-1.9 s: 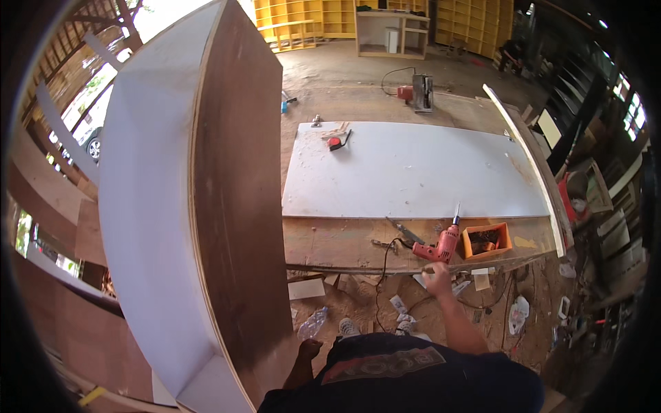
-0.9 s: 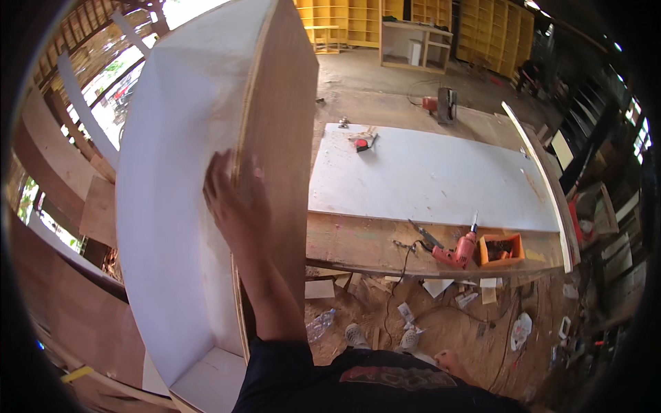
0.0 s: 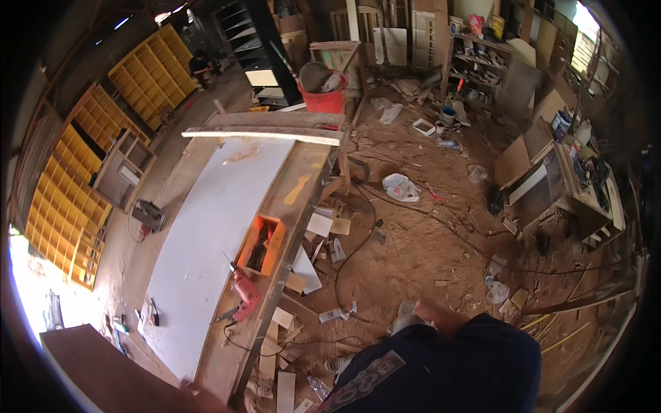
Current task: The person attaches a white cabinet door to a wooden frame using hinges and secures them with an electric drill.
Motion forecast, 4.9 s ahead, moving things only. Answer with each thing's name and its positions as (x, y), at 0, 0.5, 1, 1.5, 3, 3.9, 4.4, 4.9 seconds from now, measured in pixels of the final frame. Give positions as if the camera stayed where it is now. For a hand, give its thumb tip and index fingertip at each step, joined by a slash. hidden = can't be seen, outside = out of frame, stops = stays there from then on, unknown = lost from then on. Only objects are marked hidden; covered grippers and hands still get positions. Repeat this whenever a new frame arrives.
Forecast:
orange plastic parts box: (262, 246) (262, 246) (262, 246) (262, 246) (262, 246) (268, 240) (283, 140) (312, 99)
left hand: (198, 377)/(195, 373) (354, 313)/(349, 316) (362, 265)/(359, 265) (372, 212)/(368, 211) (347, 309)/(346, 314) (264, 268)/(258, 271) (269, 197)/(264, 199) (301, 226)/(299, 229)
right hand: (417, 314)/(421, 313) (458, 293)/(461, 294) (453, 308)/(455, 311) (441, 305)/(440, 309) (397, 231)/(401, 231) (292, 227)/(297, 225) (313, 141)/(315, 152) (329, 107)/(332, 116)

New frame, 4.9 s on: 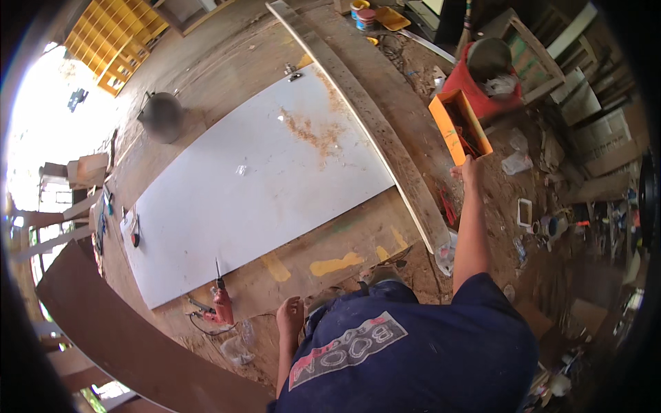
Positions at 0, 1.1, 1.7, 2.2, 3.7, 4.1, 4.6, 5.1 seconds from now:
red electric drill: (222, 306) (215, 305) (194, 313) stops
orange plastic parts box: (461, 127) (405, 113) stops
left hand: (301, 301)/(298, 298) (229, 298)/(212, 292) (201, 307)/(186, 303) (187, 308)/(185, 319) (230, 288)/(213, 281) (240, 268)/(236, 268) (235, 272)/(245, 268) (236, 272)/(244, 266)
right hand: (468, 156)/(461, 166) (327, 231)/(330, 228) (232, 283)/(229, 276) (234, 288)/(227, 284) (309, 233)/(317, 227) (285, 209)/(290, 198) (242, 179)/(245, 163) (223, 143)/(222, 121)

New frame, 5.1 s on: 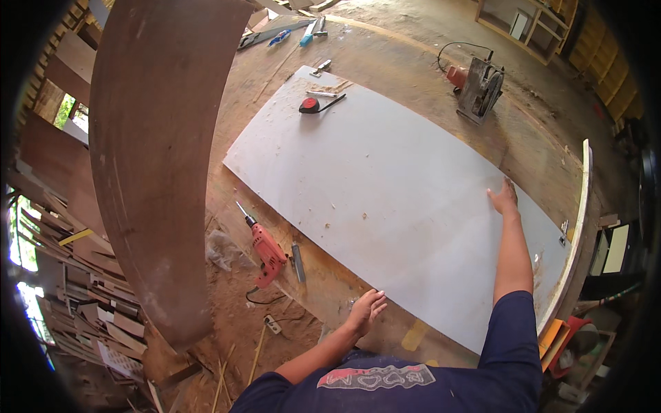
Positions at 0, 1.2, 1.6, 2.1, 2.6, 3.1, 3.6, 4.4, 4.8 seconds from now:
white cabinet door with hinges: (398, 196) (398, 196) (399, 194) (408, 189) (412, 189) (413, 188) (413, 183) (437, 190) (443, 201)
left hand: (377, 293)/(381, 290) (360, 294)/(372, 294) (359, 296)/(370, 298) (366, 297)/(372, 302) (375, 288)/(364, 311) (378, 287)/(364, 311) (377, 297)/(364, 314) (381, 315)/(386, 322) (369, 304)/(396, 311)
right hand: (487, 192)/(504, 176) (488, 179)/(503, 176) (500, 165)/(513, 179) (543, 172)/(563, 192) (570, 194)/(587, 221) (564, 195)/(583, 217) (577, 223)/(593, 248) unknown

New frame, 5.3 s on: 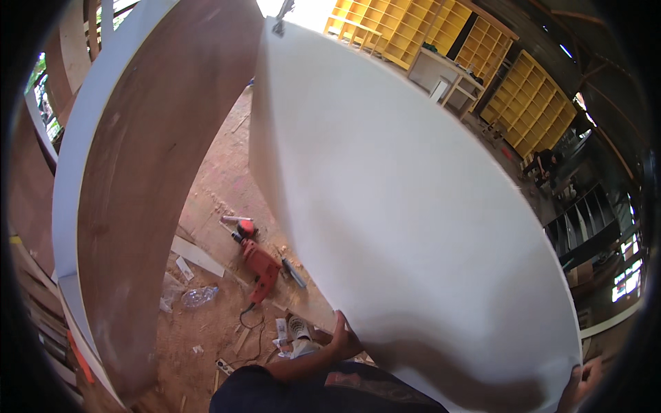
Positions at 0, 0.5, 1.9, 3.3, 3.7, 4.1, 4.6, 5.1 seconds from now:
white cabinet door with hinges: (413, 212) (482, 270) hidden hidden hidden hidden hidden hidden

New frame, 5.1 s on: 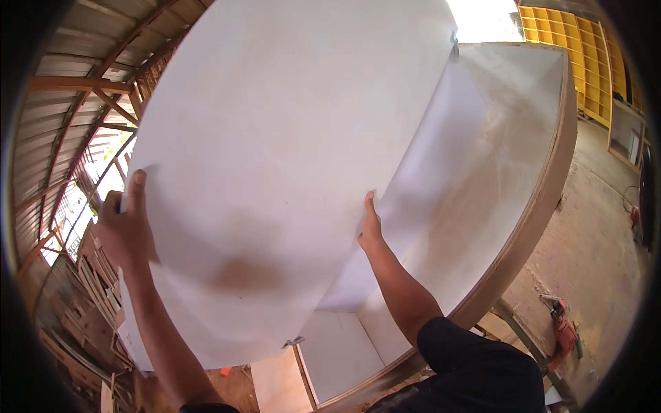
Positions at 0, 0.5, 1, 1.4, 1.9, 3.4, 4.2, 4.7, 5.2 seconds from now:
white cabinet door with hinges: (268, 170) (295, 171) (289, 183) (284, 196) (281, 196) (284, 200) (268, 222) (270, 220) (279, 220)
left hand: (138, 173)/(129, 215) (191, 159)/(175, 196) (207, 151)/(191, 179) (212, 166)/(196, 191) (209, 164)/(197, 182) (219, 176)/(197, 176) (191, 227)/(184, 240) (198, 222)/(191, 235) (209, 211)/(199, 212)
right hand: (372, 194)/(361, 199) (379, 192)/(370, 202) (372, 180)/(372, 203) (368, 182)/(369, 207) (365, 180)/(367, 208) (359, 183)/(359, 201) (347, 194)/(367, 201) (348, 195)/(362, 206) (342, 209)/(366, 207)

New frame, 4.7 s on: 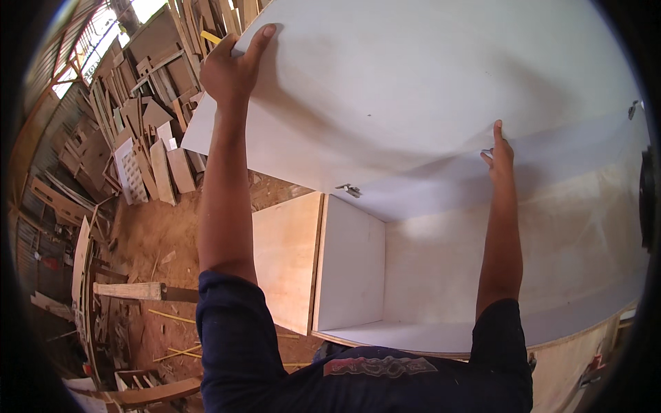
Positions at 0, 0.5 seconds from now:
left hand: (273, 31)/(244, 51) (297, 22)/(270, 20)
right hand: (499, 120)/(491, 136) (477, 127)/(492, 139)

